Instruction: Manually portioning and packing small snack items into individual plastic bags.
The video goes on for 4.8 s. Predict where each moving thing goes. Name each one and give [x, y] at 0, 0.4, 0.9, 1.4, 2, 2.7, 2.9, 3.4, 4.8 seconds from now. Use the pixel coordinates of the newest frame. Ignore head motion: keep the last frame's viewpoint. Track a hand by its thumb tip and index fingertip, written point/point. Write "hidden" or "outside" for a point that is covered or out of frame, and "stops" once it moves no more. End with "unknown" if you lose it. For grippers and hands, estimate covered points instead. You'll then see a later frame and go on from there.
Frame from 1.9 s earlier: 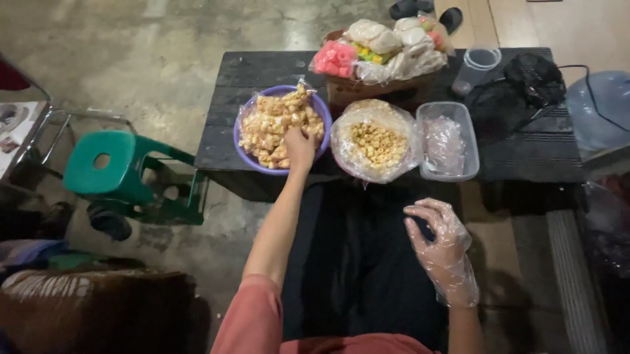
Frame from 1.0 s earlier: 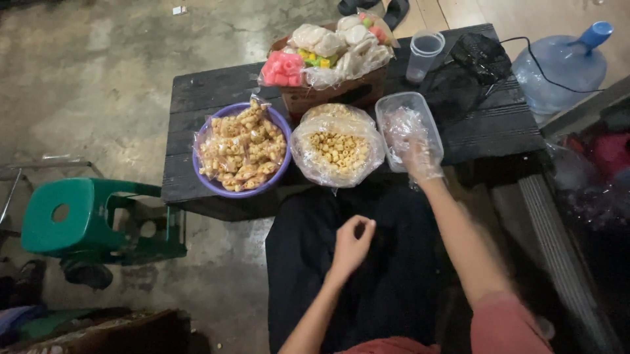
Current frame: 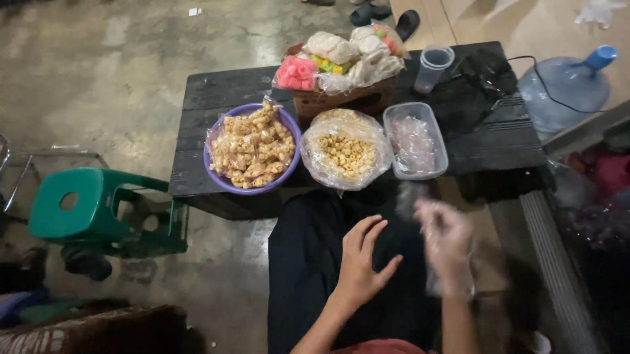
small clear plastic bag: [408, 201] [378, 310] outside outside outside outside outside [352, 335] [347, 338]
left hand: [398, 255]/[384, 222] [391, 328]/[379, 273] outside outside [355, 349]/[398, 336] [349, 344]/[378, 334] [363, 352]/outside [326, 300]/[358, 296] outside/[368, 316]
right hand: [426, 207]/[416, 208] [382, 317]/[377, 321] outside outside outside/[361, 352] [376, 349]/[381, 352] [373, 353]/[383, 349] [373, 332]/[369, 324] outside/[352, 340]

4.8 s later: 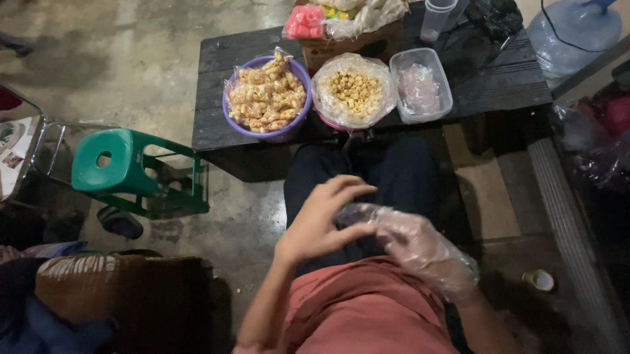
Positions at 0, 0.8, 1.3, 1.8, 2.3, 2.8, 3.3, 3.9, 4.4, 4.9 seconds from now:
small clear plastic bag: [356, 215] [333, 204] [320, 199] [326, 189] [327, 187] [330, 190] [333, 193] [331, 192] [344, 187] [352, 212]
handful of ring snacks: hidden hidden hidden hidden hidden hidden [345, 100] [350, 104] [350, 132] [349, 170]
left hand: [376, 230]/[374, 190] [320, 181]/[343, 183] [304, 174]/[333, 179] [304, 167]/[336, 169] [316, 169]/[332, 160] [325, 174]/[334, 164] [331, 177]/[338, 166] [331, 178]/[335, 164] [362, 197]/[345, 166] [373, 227]/[360, 193]
right hand: [381, 238]/[362, 225] [360, 136]/[351, 130] [346, 120]/[348, 113] [350, 115]/[352, 118] [349, 115]/[352, 119] [349, 121]/[350, 120] [338, 89]/[342, 98] [350, 93]/[343, 95] [352, 157]/[344, 163] [348, 182]/[342, 183]

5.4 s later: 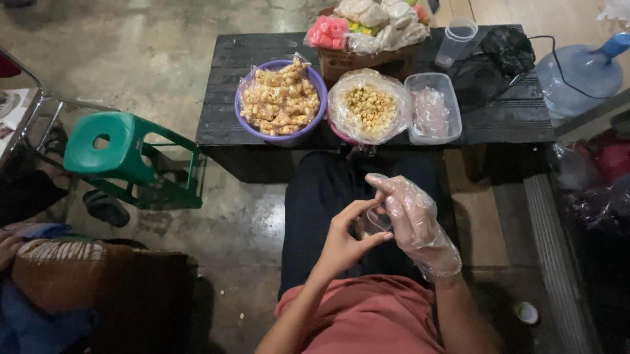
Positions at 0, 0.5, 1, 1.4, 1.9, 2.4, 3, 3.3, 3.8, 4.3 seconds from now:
small clear plastic bag: [372, 222] [373, 223] [368, 217] [386, 205] [388, 210] [383, 211] [386, 213] [382, 218] [352, 209] [336, 194]
handful of ring snacks: [365, 234] [374, 227] [360, 229] [371, 207] [376, 210] [371, 210] [372, 212] [380, 234] [350, 223] [335, 206]
left hand: [392, 238]/[384, 201] [397, 237]/[387, 214] [381, 233]/[377, 188] [377, 217]/[371, 197] [384, 216]/[377, 206] [385, 224]/[377, 206] [386, 226]/[379, 202] [377, 220]/[374, 216] [332, 185]/[373, 193] [320, 176]/[350, 177]
right hand: [382, 197]/[364, 188] [386, 205]/[367, 185] [375, 218]/[378, 217] [399, 212]/[395, 209] [388, 217]/[381, 214] [387, 213]/[382, 215] [389, 215]/[376, 210] [390, 216]/[388, 213] [379, 160]/[370, 154] [356, 111]/[348, 100]

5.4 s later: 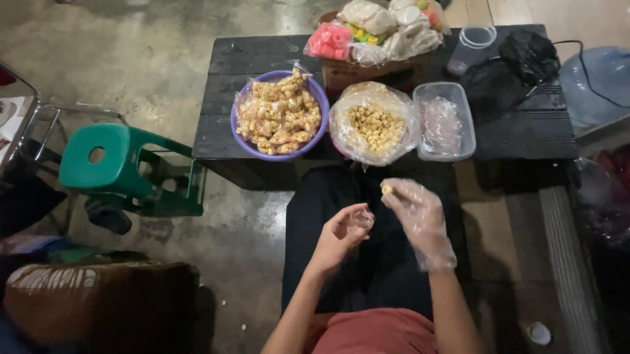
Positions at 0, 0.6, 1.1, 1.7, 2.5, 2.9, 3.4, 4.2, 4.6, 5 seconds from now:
small clear plastic bag: [358, 224] [370, 257] [371, 272] [372, 258] [373, 247] [370, 254] [355, 245] [335, 202] [341, 203] [341, 201]
handful of ring snacks: hidden [364, 262] [367, 281] hidden hidden hidden hidden hidden hidden hidden
handful of ring snacks: [387, 189] [389, 257] [387, 256] [363, 254] hidden hidden hidden hidden hidden hidden
left hand: [366, 231]/[364, 204] [390, 272]/[383, 233] [373, 262]/[383, 237] [372, 261]/[360, 217] [372, 248]/[369, 230] [382, 275]/[375, 237] [367, 268]/[379, 258] [314, 185]/[352, 186] [322, 186]/[359, 188] [323, 183]/[358, 184]
right hand: [378, 198]/[381, 187] [378, 265]/[382, 250] [384, 262]/[383, 246] [382, 260]/[380, 256] [380, 261]/[379, 250] [376, 264]/[385, 263] [358, 256]/[364, 248] [357, 130]/[356, 119] [353, 134]/[358, 127] [356, 127]/[358, 132]

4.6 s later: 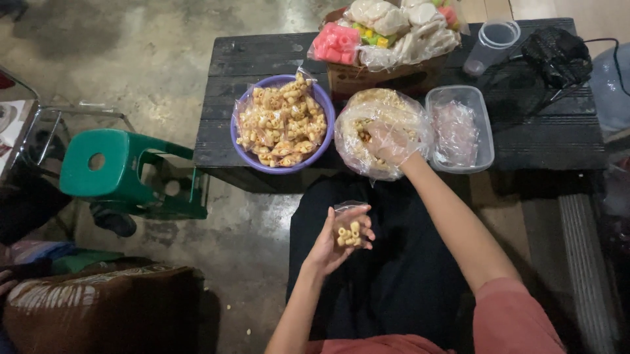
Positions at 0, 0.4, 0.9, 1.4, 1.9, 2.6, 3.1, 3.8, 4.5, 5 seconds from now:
small clear plastic bag: [349, 225] [350, 224] [353, 230] [360, 246] [374, 290] [378, 295] [383, 302] [391, 294] [387, 293] [373, 278]
handful of ring snacks: hidden hidden [382, 137] [392, 201] [390, 235] [387, 295] hidden hidden hidden hidden
left hand: [329, 207]/[369, 208] [330, 205]/[368, 204] [334, 208]/[372, 209] [349, 229]/[376, 228] [367, 273]/[398, 270] [371, 279]/[396, 277] [390, 303]/[404, 275] [401, 298]/[405, 282] [397, 294]/[400, 286] [399, 300]/[393, 279]
right hand: [362, 143]/[367, 135] [365, 136]/[367, 140] [382, 128]/[378, 126] [397, 201]/[389, 184] [402, 292]/[373, 273] [394, 296]/[372, 274] [395, 298]/[394, 287] [403, 298]/[402, 293] [402, 299]/[398, 293] [386, 282]/[394, 278]

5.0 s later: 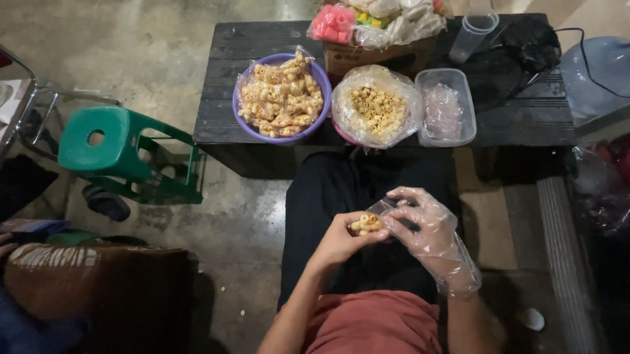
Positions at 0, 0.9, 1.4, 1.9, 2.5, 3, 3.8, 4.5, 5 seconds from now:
small clear plastic bag: [369, 220] [346, 201] [344, 193] [355, 196] [370, 221] [371, 224] [366, 225] [368, 220] [370, 219]
handful of ring snacks: hidden hidden hidden [384, 146] [382, 199] [376, 215] hidden hidden hidden
left hand: [392, 240]/[387, 224] [330, 177]/[367, 183] [326, 170]/[365, 176] [342, 178]/[369, 177] [360, 202]/[386, 206] [362, 205]/[391, 209] [357, 202]/[379, 209] [390, 230]/[393, 206] [388, 224]/[391, 215]
right hand: [381, 218]/[388, 217] [367, 124]/[358, 112] [365, 128]/[370, 126] [374, 152]/[373, 144] [381, 206]/[373, 185] [391, 208]/[370, 178] [371, 219]/[370, 209] [376, 211]/[381, 206] [376, 210]/[383, 211]

